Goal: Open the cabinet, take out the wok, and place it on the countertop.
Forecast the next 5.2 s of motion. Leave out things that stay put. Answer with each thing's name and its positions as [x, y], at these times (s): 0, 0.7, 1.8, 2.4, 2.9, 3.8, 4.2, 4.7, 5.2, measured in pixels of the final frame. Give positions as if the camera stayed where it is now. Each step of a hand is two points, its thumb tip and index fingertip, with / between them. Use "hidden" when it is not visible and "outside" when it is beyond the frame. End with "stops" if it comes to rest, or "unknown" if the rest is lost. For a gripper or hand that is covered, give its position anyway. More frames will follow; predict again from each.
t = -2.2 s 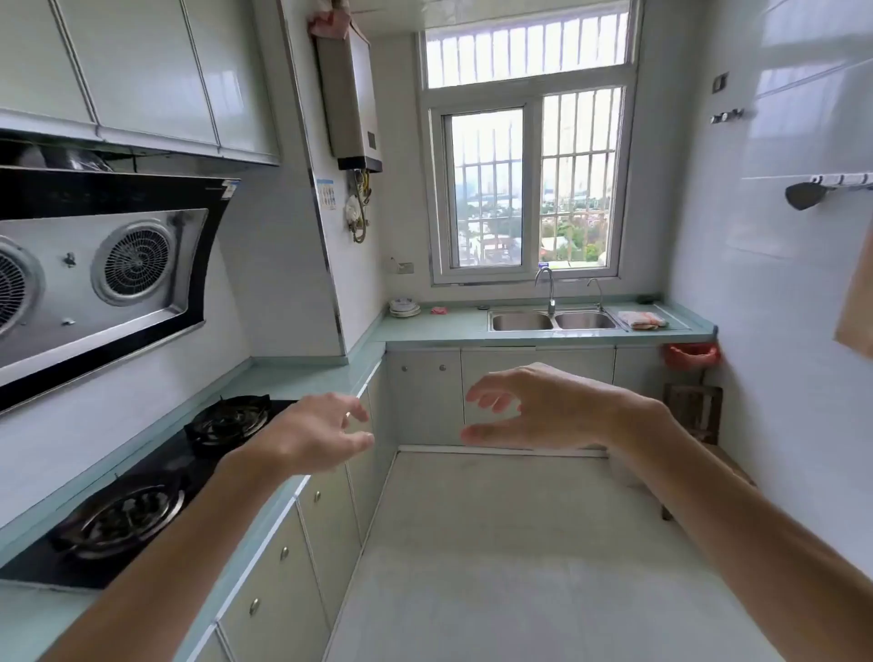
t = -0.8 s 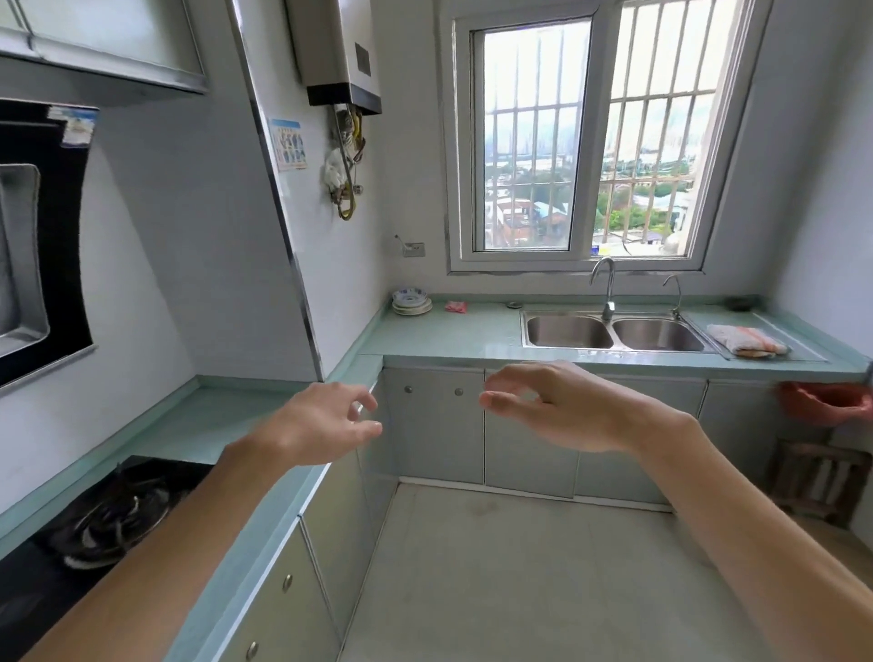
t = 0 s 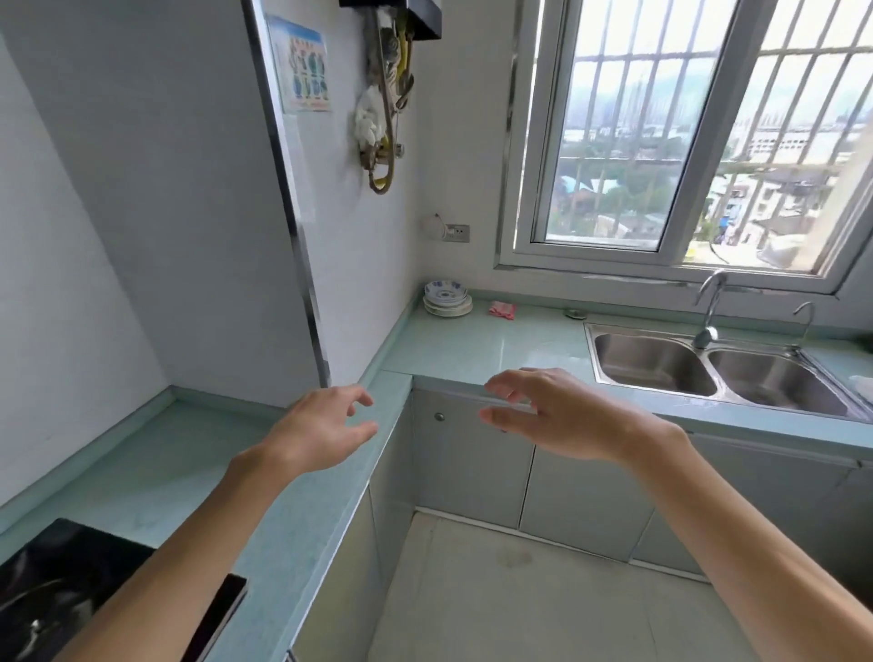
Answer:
pale green cabinet door: [341, 601] [341, 601] hidden outside outside outside outside outside outside
pale green cabinet door: [391, 498] [391, 498] hidden [397, 514] [393, 497] [436, 468] [451, 454] stops
left hand: [379, 424]/[374, 402] [311, 376]/[302, 371] [340, 472]/[334, 479] [373, 486]/[361, 489] [388, 495]/[392, 503] [456, 629]/[457, 651] [469, 659]/outside [457, 602]/[441, 613] [407, 632]/[399, 641]
right hand: [482, 410]/[486, 388] [360, 342]/[356, 337] [350, 429]/[345, 434] [395, 461]/[378, 458] [409, 459]/[402, 463] [500, 424]/[496, 420] [514, 452]/[505, 449] [459, 512]/[452, 517] [406, 580]/[399, 583]

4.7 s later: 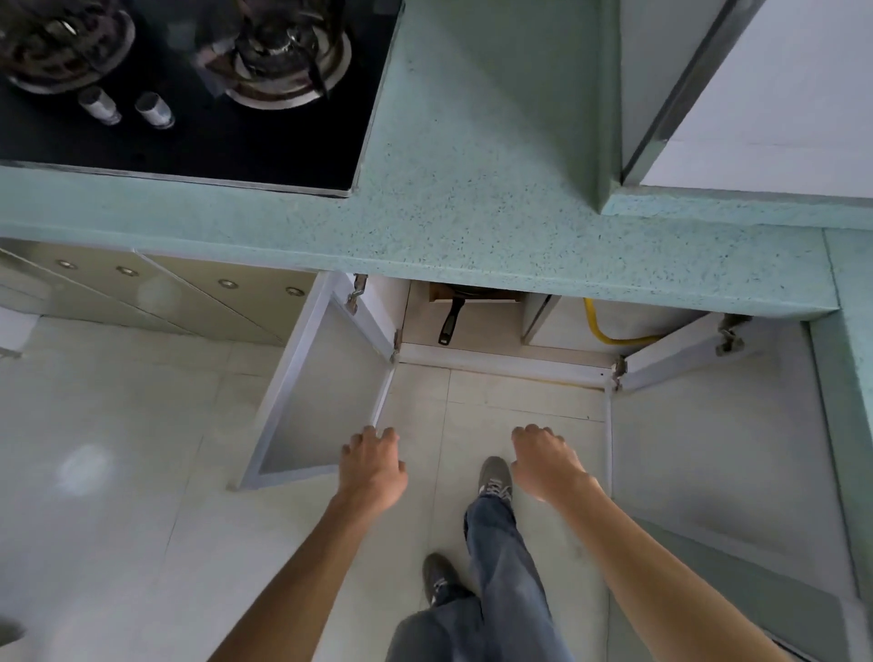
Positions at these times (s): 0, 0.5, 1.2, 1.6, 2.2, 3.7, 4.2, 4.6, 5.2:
black wok with long handle: [471, 291] [471, 291] [472, 268] [474, 264] [463, 278] [508, 419] [540, 523] [542, 418] [480, 157]
left hand: [396, 459]/[391, 438] [422, 401]/[418, 395] [435, 303]/[438, 299] [442, 289]/[439, 289] [446, 307]/[441, 303] [430, 467]/[431, 472] [438, 589]/[440, 591] [433, 527]/[433, 525] [399, 240]/[399, 240]
right hand: [526, 456]/[523, 443] [472, 391]/[474, 384] [452, 305]/[454, 315] [442, 316]/[441, 320] [461, 346]/[466, 347] [495, 653]/outside outside outside [517, 378]/[544, 383]

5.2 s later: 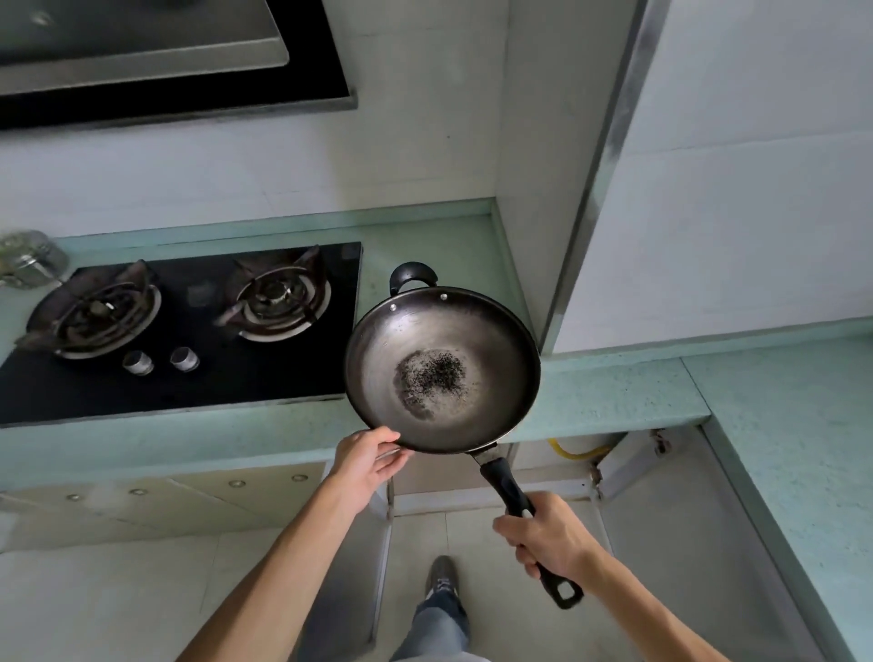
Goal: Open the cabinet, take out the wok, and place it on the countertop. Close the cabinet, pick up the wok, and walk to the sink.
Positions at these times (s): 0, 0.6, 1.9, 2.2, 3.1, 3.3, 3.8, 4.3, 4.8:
black wok with long handle: [442, 370] [439, 316] stops
pale green cabinet door: [348, 573] [348, 573] [384, 549] [403, 508] [416, 500] [420, 493] [419, 471] [396, 475] [396, 475]
pale green cabinet door: [682, 546] [682, 546] [679, 537] [691, 543] [607, 501] [594, 479] [577, 473] [574, 467] [548, 483]
left hand: [398, 438]/[397, 437] [400, 365]/[400, 366] [429, 587]/[399, 600] [470, 548]/[461, 536] [477, 519]/[473, 514] [476, 506]/[475, 499] [485, 465]/[485, 448] [451, 448]/[453, 447] [392, 351]/[392, 360]
right hand: [504, 533]/[523, 533] [464, 421]/[480, 430] [752, 624]/[773, 625] outside [656, 620]/[622, 566] [577, 524]/[575, 507] [541, 491]/[532, 466] [526, 447]/[522, 452] [470, 417]/[474, 419]

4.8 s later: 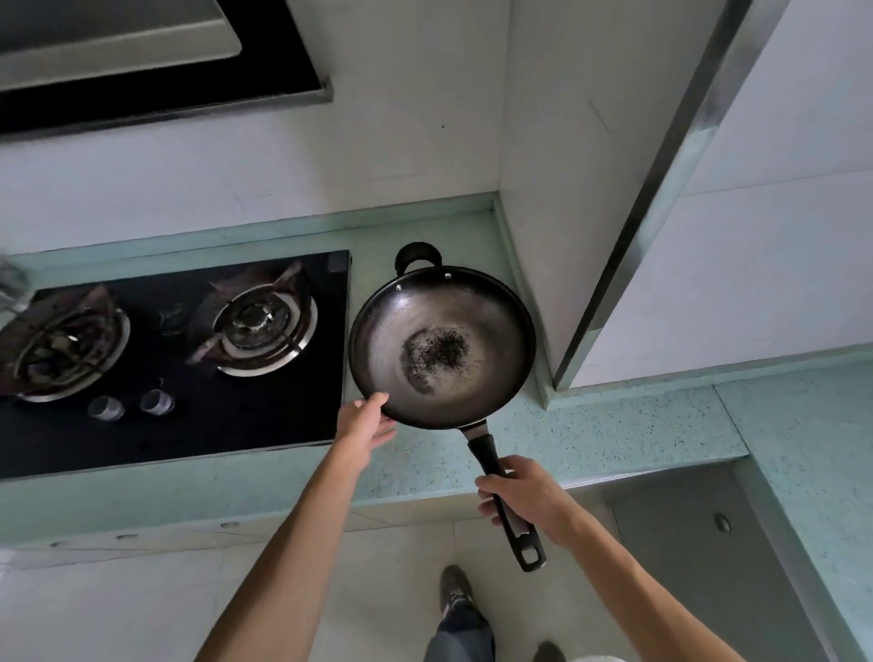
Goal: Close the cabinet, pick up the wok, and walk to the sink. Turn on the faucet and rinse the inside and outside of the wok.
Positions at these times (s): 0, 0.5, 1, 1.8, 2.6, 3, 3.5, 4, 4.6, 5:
black wok with long handle: [442, 348] [440, 349] [451, 439] outside outside outside outside outside stops
left hand: [388, 396]/[387, 402] [386, 408]/[382, 409] [388, 508]/[383, 507] outside outside outside outside outside unknown
right hand: [479, 483]/[483, 481] [477, 477]/[488, 498] [507, 624]/outside outside outside outside outside unknown

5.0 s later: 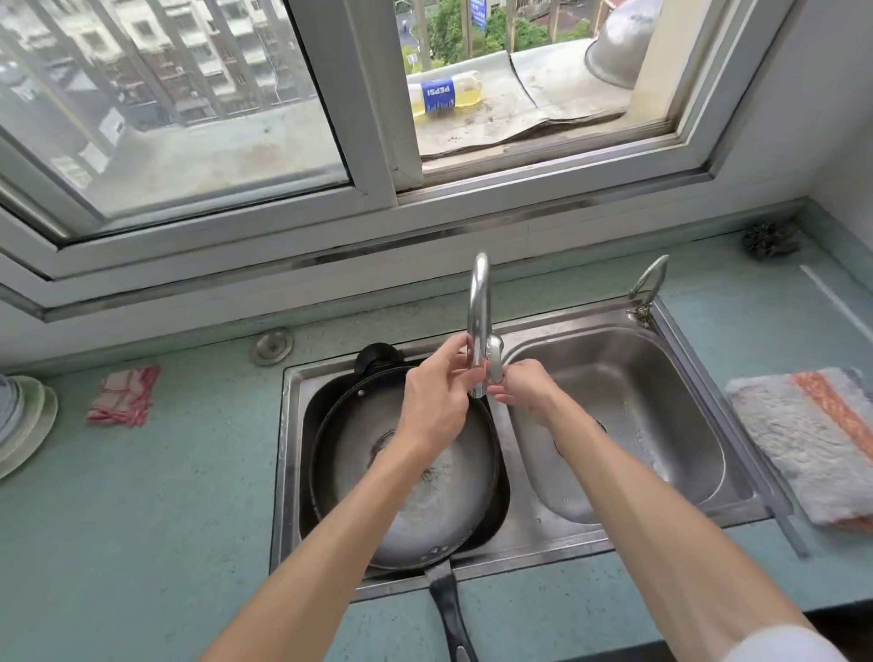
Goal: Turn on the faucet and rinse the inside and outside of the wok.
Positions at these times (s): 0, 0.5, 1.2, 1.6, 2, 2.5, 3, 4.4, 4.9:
chrome gooseneck faucet: [480, 303] [476, 300] [462, 285] [463, 309] stops
left hand: [478, 369]/[486, 341] [468, 368]/[478, 346] [441, 365]/[448, 346] [339, 517]/[331, 499] [337, 528]/[316, 503] [348, 528]/[331, 510] [344, 535]/[329, 509] [333, 516]/[329, 496] [327, 524]/[310, 499]
right hand: [509, 379]/[497, 377] [502, 383]/[503, 366] [473, 464]/[456, 461] [460, 584]/[476, 606] [439, 629]/[451, 638] [431, 630]/[438, 650] [432, 626]/[441, 658] [453, 640]/[465, 651] [437, 643]/[450, 657]

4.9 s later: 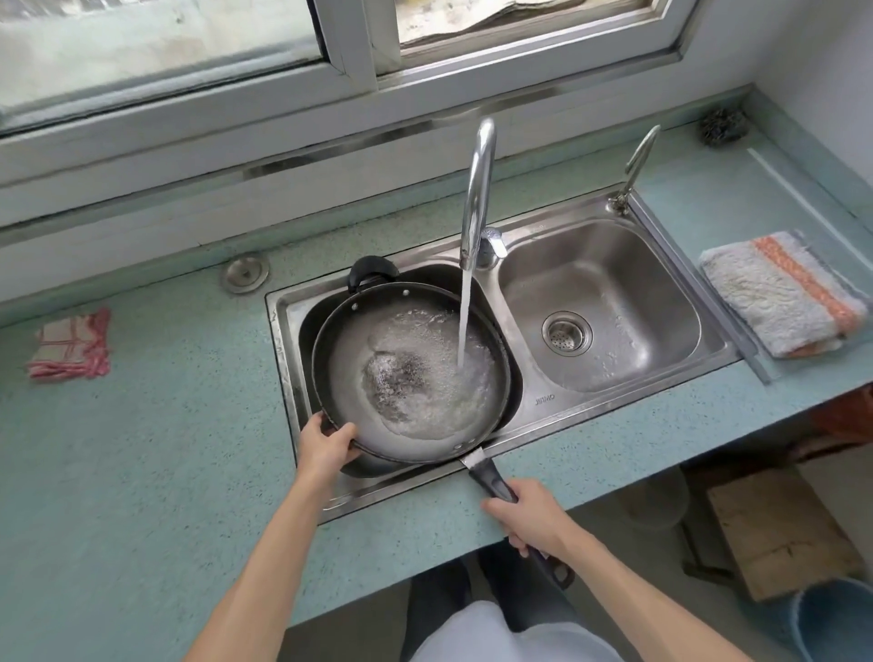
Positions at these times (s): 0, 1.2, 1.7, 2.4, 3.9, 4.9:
left hand: [355, 430]/[328, 414] [330, 424]/[318, 399] [365, 437]/[341, 399] [363, 432]/[337, 397] [362, 432]/[342, 393] [341, 422]/[342, 388]
right hand: [486, 506]/[500, 515] [460, 513]/[482, 522] [451, 506]/[465, 529] [450, 509]/[470, 523] [461, 506]/[483, 517] [488, 510]/[508, 520]

